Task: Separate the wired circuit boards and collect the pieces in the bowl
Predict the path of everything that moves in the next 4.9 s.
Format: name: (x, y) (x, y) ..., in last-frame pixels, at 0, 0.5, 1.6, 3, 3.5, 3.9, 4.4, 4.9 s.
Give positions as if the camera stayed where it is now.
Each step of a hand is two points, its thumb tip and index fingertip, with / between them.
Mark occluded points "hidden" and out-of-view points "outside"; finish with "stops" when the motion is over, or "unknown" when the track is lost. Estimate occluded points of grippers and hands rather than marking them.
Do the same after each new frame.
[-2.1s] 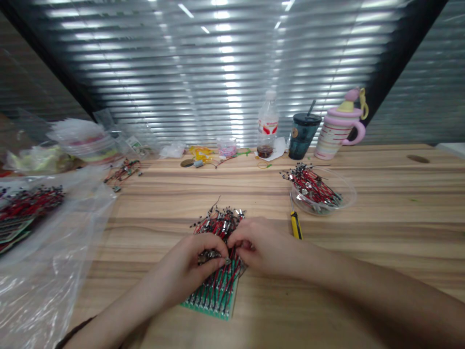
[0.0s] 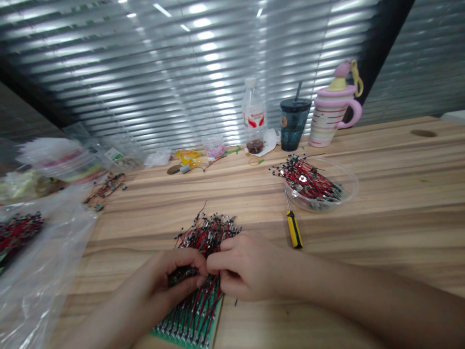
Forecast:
green circuit board panel with red and black wires: (199, 287) (199, 288) (197, 281) (202, 287) (200, 288) (204, 284) (212, 268) (211, 256)
left hand: (204, 276)/(205, 283) (202, 280)/(205, 290) (202, 276)/(209, 274) (215, 269)/(218, 273) (203, 259)/(205, 264) unknown
right hand: (224, 278)/(219, 279) (222, 283)/(223, 282) (206, 272)/(214, 267) (229, 261)/(214, 252) (244, 238)/(230, 246) (239, 267)/(236, 256) (243, 249)/(239, 250) (246, 255)/(229, 250)

